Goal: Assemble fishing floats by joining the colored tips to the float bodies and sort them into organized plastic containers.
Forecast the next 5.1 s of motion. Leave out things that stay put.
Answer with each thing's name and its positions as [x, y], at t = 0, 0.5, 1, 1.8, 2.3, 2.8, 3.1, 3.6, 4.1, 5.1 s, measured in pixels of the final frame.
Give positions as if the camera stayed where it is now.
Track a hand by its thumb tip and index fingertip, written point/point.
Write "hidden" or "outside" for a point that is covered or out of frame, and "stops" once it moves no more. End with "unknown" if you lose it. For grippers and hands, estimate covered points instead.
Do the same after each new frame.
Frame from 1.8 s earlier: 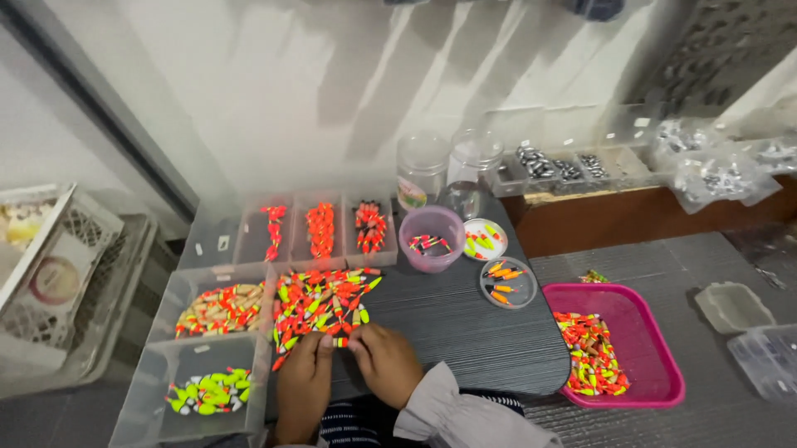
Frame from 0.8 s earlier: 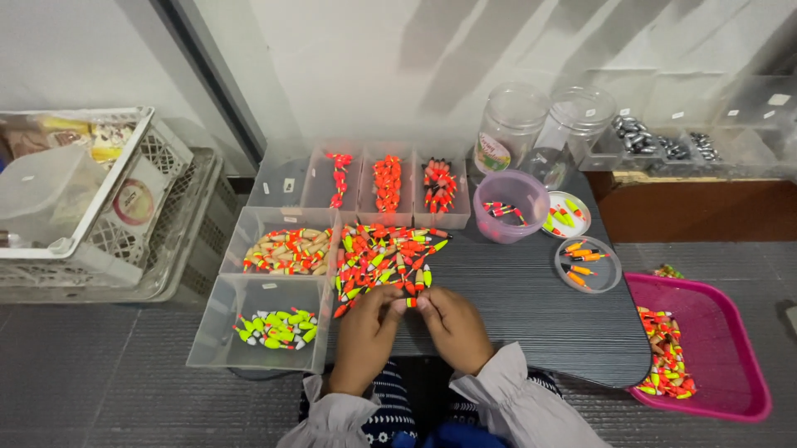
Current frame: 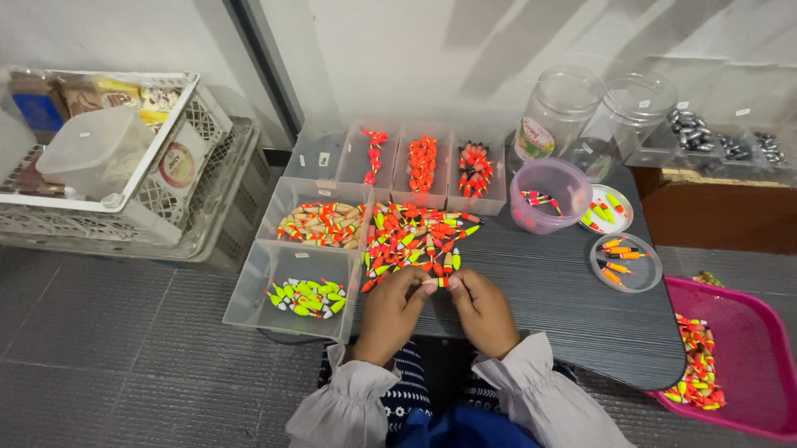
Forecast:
tan float with orange and yellow bands: [438, 283] [435, 282] [431, 263] hidden hidden hidden hidden hidden hidden hidden
neon yellow float with white end: hidden hidden hidden [448, 264] [468, 272] stops
left hand: [435, 285]/[430, 280] [437, 286]/[432, 278] [430, 282]/[406, 261] [426, 287]/[421, 292] [426, 277]/[425, 283] [430, 282]/[426, 280] [433, 281]/[437, 291] [440, 284]/[440, 293] [434, 283]/[439, 286] [434, 283]/[436, 287]
right hand: [454, 278]/[447, 286] [451, 278]/[448, 288] [448, 258]/[445, 271] [440, 275]/[455, 266] [437, 300]/[441, 294] [445, 293]/[440, 290] [449, 290]/[444, 294] [450, 285]/[447, 296] stops

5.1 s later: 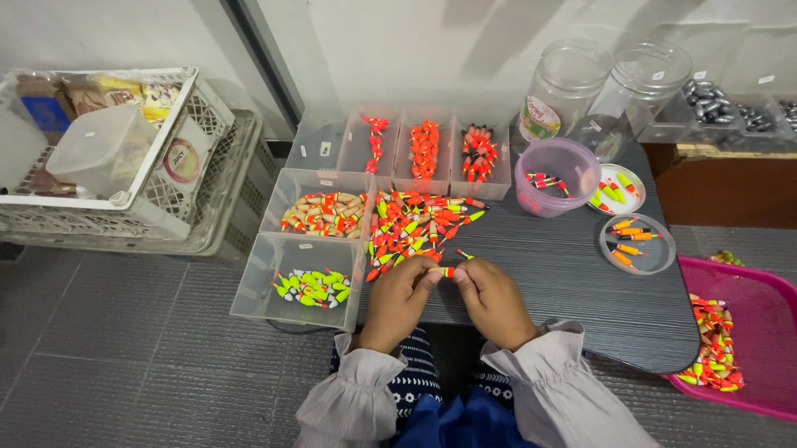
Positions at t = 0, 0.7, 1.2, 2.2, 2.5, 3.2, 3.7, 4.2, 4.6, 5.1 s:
tan float with orange and yellow bands: [445, 271] [433, 229] hidden hidden hidden hidden hidden hidden hidden hidden
neon yellow float with white end: [467, 256] [467, 256] [467, 256] [453, 275] [455, 281] [454, 281] [453, 282] [455, 284] [456, 284] [349, 273]
left hand: [438, 269]/[441, 274] [437, 270]/[431, 270] [441, 289]/[434, 286] [439, 278]/[444, 277] [444, 281]/[444, 289] [443, 282]/[440, 299] [442, 285]/[437, 300] [442, 285]/[437, 302] [444, 284]/[438, 301] [339, 286]/[335, 309]
right hand: [456, 270]/[455, 280] [452, 230]/[448, 239] [476, 244]/[478, 233] [456, 294]/[454, 267] [460, 284]/[457, 278] [462, 285]/[458, 276] [460, 285]/[457, 274] [460, 285]/[456, 277] [459, 286]/[455, 274] [452, 274]/[448, 244]

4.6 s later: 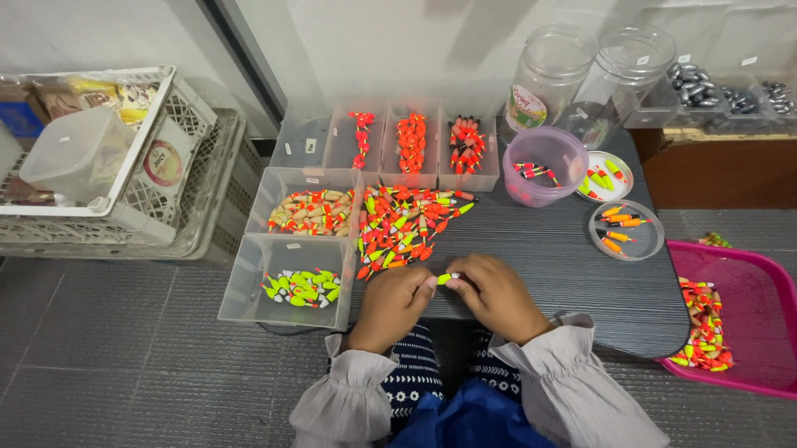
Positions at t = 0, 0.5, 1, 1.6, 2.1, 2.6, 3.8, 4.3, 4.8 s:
neon yellow float with white end: [446, 277] [337, 271] hidden hidden hidden hidden hidden hidden hidden
orange float: hidden [427, 249] [432, 264] [441, 270] [444, 267] [444, 269] [447, 273] [428, 173] hidden
left hand: [434, 278]/[428, 295] [327, 285]/[324, 307] [429, 280]/[419, 262] [445, 272]/[450, 264] [438, 260]/[442, 264] [444, 266]/[445, 261] [444, 271]/[443, 278] [426, 264]/[413, 241] [422, 264]/[415, 243]
right hand: [449, 279]/[445, 268] [442, 267]/[437, 237] [441, 271]/[444, 268] [453, 266]/[452, 272] [451, 264]/[454, 270] [454, 261]/[454, 271] [453, 262]/[454, 274] [445, 174]/[447, 185] [448, 235]/[444, 222]

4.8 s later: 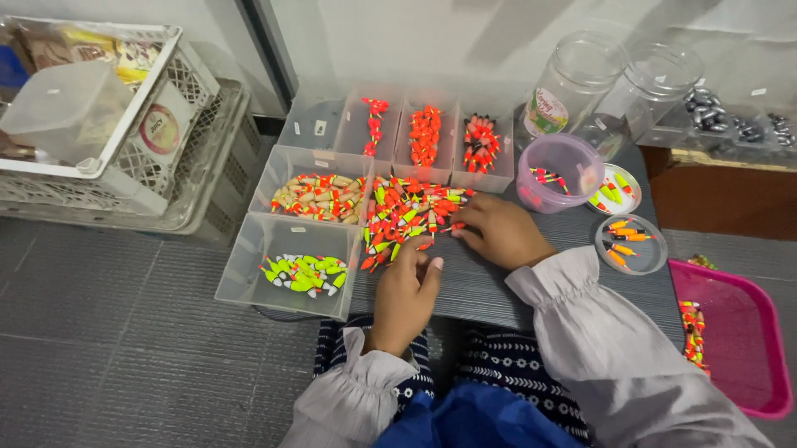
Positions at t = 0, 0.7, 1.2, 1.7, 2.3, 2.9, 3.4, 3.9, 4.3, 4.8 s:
orange float: [457, 227] [449, 253] [450, 256] [450, 259] [448, 254] [449, 256] [451, 256] [446, 248] [424, 175] hidden
left hand: [435, 262]/[428, 239] [439, 262]/[439, 260] [438, 260]/[437, 260] [440, 264]/[441, 263] [438, 261]/[440, 263] [439, 262]/[443, 264] [440, 257]/[444, 262] [438, 256]/[431, 241] [425, 255]/[414, 230] [430, 256]/[430, 247]
right hand: [459, 234]/[456, 221] [451, 259]/[447, 251] [448, 261]/[444, 254] [451, 261]/[448, 260] [448, 269]/[446, 251] [449, 260]/[445, 255] [451, 258]/[450, 259] [447, 254]/[446, 254] [437, 194]/[439, 185] [441, 228]/[450, 225]

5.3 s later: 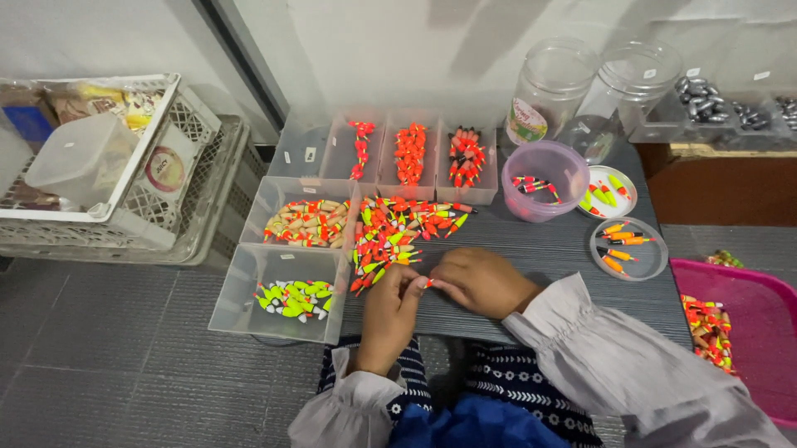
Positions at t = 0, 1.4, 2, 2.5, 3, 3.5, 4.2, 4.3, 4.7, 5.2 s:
tan float with orange and yellow bands: [427, 283] [427, 274] [428, 276] [427, 274] [427, 276] [402, 271] hidden hidden hidden hidden
left hand: [423, 275]/[418, 279] [413, 270]/[425, 271] [420, 272]/[427, 270] [422, 273]/[425, 268] [421, 274]/[429, 270] [402, 262]/[399, 253] [443, 264]/[435, 243] [435, 259]/[424, 237] [446, 264]/[447, 267] [444, 271]/[447, 272]
right hand: [433, 284]/[436, 283] [435, 274]/[444, 281] [434, 275]/[442, 282] [434, 272]/[441, 280] [435, 276]/[440, 280] [452, 241]/[448, 234] [466, 233]/[472, 230] [464, 232]/[466, 228] [458, 238]/[463, 229] [451, 242]/[450, 221]

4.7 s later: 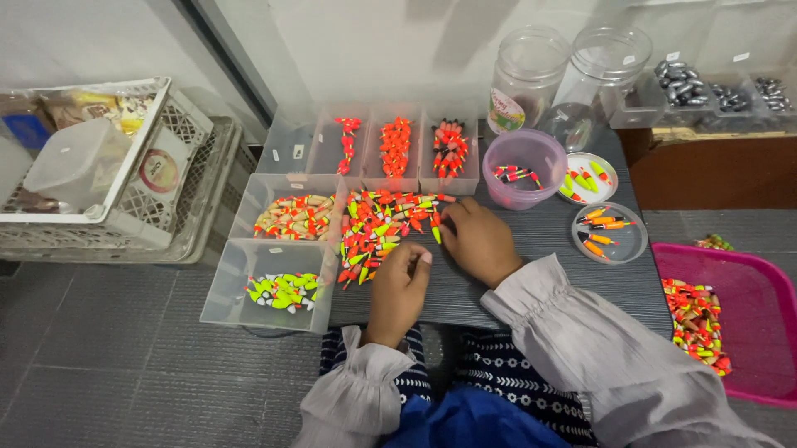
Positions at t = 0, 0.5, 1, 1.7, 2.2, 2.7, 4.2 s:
orange float: hidden hidden [427, 234] [416, 256] [416, 253] [419, 254] [418, 192]
left hand: [427, 253]/[429, 256] [425, 260]/[428, 261] [426, 257]/[418, 239] [420, 257]/[412, 251] [423, 252]/[419, 253] [427, 256]/[420, 255] [409, 253]/[401, 238]
right hand: [441, 228]/[447, 220] [434, 232]/[433, 212] [427, 243]/[419, 225] [422, 247]/[424, 254] [425, 244]/[431, 254] [425, 242]/[429, 254] [434, 195]/[430, 217]

